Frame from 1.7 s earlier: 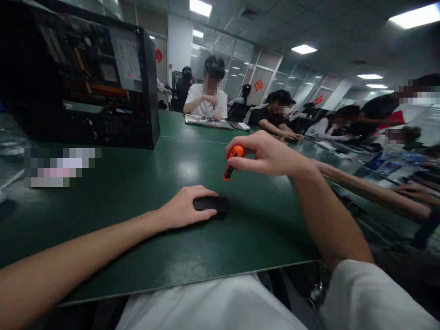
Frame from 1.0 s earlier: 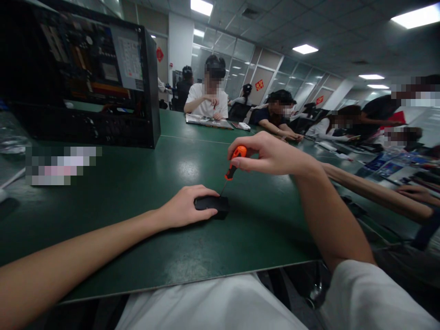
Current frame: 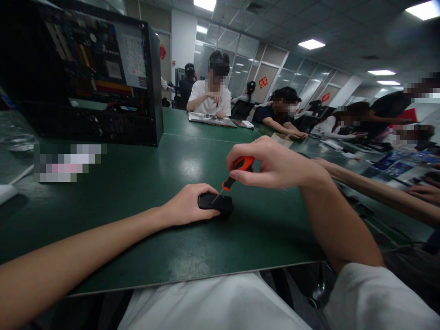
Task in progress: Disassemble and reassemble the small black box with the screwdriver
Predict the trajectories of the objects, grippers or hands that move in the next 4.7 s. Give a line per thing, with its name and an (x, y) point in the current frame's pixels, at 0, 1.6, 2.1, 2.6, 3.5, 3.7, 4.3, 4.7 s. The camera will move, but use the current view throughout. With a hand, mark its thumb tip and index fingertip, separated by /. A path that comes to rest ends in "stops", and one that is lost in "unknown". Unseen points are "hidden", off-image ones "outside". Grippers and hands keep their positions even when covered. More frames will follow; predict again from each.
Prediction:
orange and black screwdriver: (231, 180) (232, 182) (243, 187) (252, 192) (235, 197) (235, 197) (234, 194) (238, 190)
small black box: (217, 206) (214, 207) (212, 208) (211, 204) (209, 203) (210, 202) stops
flat black box lid: (216, 200) (213, 200) (210, 201) (210, 198) (208, 195) (211, 195) (214, 194) (213, 192)
left hand: (218, 214)/(219, 199) (195, 212)/(212, 199) (209, 214)/(216, 203) (216, 210)/(217, 197) (205, 208)/(210, 191) (204, 206)/(207, 192) (211, 206)/(213, 192) (210, 204)/(212, 191)
right hand: (230, 178)/(232, 175) (238, 184)/(231, 189) unknown

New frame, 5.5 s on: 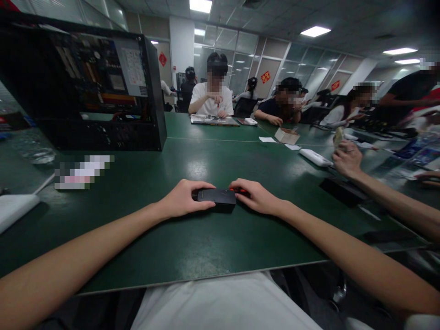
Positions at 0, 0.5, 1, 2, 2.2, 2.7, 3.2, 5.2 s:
orange and black screwdriver: (239, 191) (237, 186) (233, 184) (228, 202) stops
small black box: (218, 203) (215, 202) (215, 202) (283, 141) (302, 151) (309, 168) stops
flat black box lid: (217, 195) (194, 177) (197, 186) (197, 171) (202, 174) (209, 185) (221, 206) (317, 162)
left hand: (215, 206)/(217, 193) (195, 171)/(191, 182) (196, 180)/(194, 180) (194, 168)/(192, 174) (199, 173)/(196, 177) (207, 181)/(203, 187) (219, 199)/(207, 202) (211, 199)/(201, 211)
right hand: (235, 196)/(230, 192) (236, 191)/(232, 186) (233, 187)/(229, 183) (278, 148)/(285, 132) (298, 153)/(307, 145) (301, 165)/(310, 166) (220, 194)/(205, 205) (308, 153)/(309, 157)

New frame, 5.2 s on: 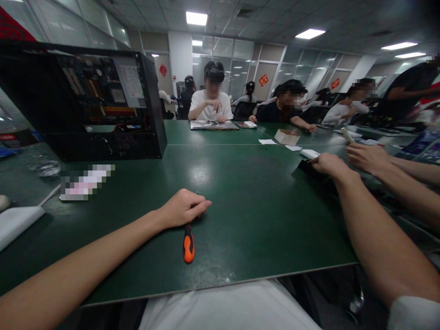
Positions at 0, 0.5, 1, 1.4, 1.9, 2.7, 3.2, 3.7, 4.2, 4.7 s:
orange and black screwdriver: (188, 235) (178, 234) (214, 196) (213, 185) (242, 170) (246, 174) (244, 172) (241, 178) (237, 182) (240, 183)
small black box: hidden hidden (294, 188) (221, 206) (221, 206) (223, 209) stops
flat black box lid: hidden hidden (292, 182) (220, 200) (220, 201) stops
left hand: (210, 205)/(200, 217) (170, 239)/(195, 231) (211, 201)/(219, 195) (208, 192)/(213, 186) (223, 214)/(220, 191) (222, 213)/(224, 201) (226, 213)/(226, 200) stops

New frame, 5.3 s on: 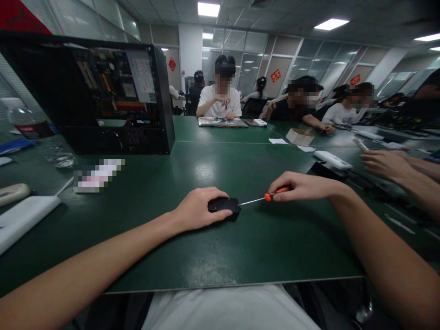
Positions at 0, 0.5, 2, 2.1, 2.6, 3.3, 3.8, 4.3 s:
orange and black screwdriver: (270, 196) (269, 194) (251, 196) (250, 195) (248, 196) (241, 191) stops
left hand: (231, 213)/(229, 201) (229, 212)/(228, 201) (226, 206)/(227, 195) (227, 206)/(228, 195) (226, 207)/(227, 195) (220, 206)/(219, 195) (226, 212)/(225, 199) (221, 211)/(219, 197)
right hand: (273, 203)/(267, 204) (271, 201)/(266, 202) (247, 204)/(255, 202) (247, 204)/(253, 201) (244, 203)/(254, 202) (242, 197)/(238, 193) (241, 199)/(233, 196) (242, 200)/(235, 195)

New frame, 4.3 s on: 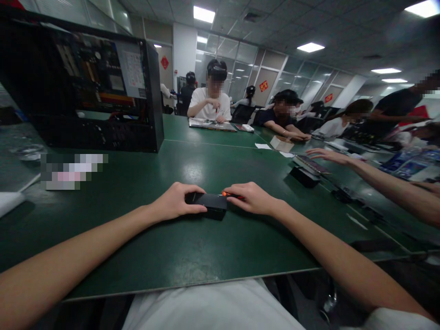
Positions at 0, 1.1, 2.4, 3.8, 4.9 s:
orange and black screwdriver: (227, 194) (227, 191) (190, 243) stops
small black box: (210, 208) (206, 208) (332, 202) (344, 204) (344, 204)
flat black box lid: (209, 200) (191, 187) (211, 190) (335, 193) (346, 192)
left hand: (207, 210)/(205, 198) (191, 184)/(188, 186) (205, 192)/(206, 188) (212, 222)/(216, 227) (213, 229)/(191, 235)
right hand: (228, 200)/(221, 196) (225, 197)/(220, 187) (334, 203)/(334, 198) (343, 201)/(339, 199) (340, 197)/(335, 198)

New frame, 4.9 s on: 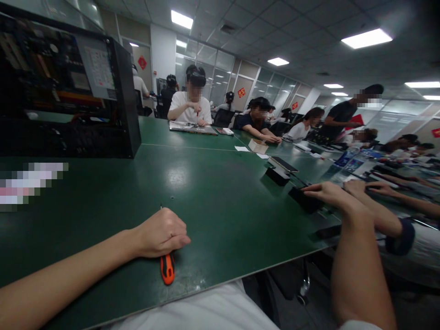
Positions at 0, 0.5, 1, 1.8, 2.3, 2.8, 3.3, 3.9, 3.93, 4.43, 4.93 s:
orange and black screwdriver: (166, 259) (166, 259) (161, 220) (191, 190) (218, 180) (224, 181) (222, 184) (223, 184) (223, 184) (220, 179) (221, 179)
small black box: (278, 177) (278, 176) (240, 181) (186, 214) (189, 213) (194, 218) stops
flat black box lid: (278, 172) (277, 171) (239, 174) (186, 207) (189, 206) (193, 212) stops
left hand: (192, 239)/(170, 247) (197, 232)/(175, 246) (169, 184)/(175, 208) (182, 188)/(184, 180) (190, 216)/(192, 203) (195, 223)/(199, 207) (197, 226)/(202, 208) stops
right hand: (306, 192)/(303, 194) (273, 174)/(279, 174) (240, 183)/(244, 179) (202, 186)/(199, 183) (235, 160)/(227, 165) (234, 170)/(232, 163) (234, 171)/(231, 165) (235, 171)/(230, 163) (234, 171)/(230, 163) (217, 174)/(228, 155) (218, 173)/(230, 156)

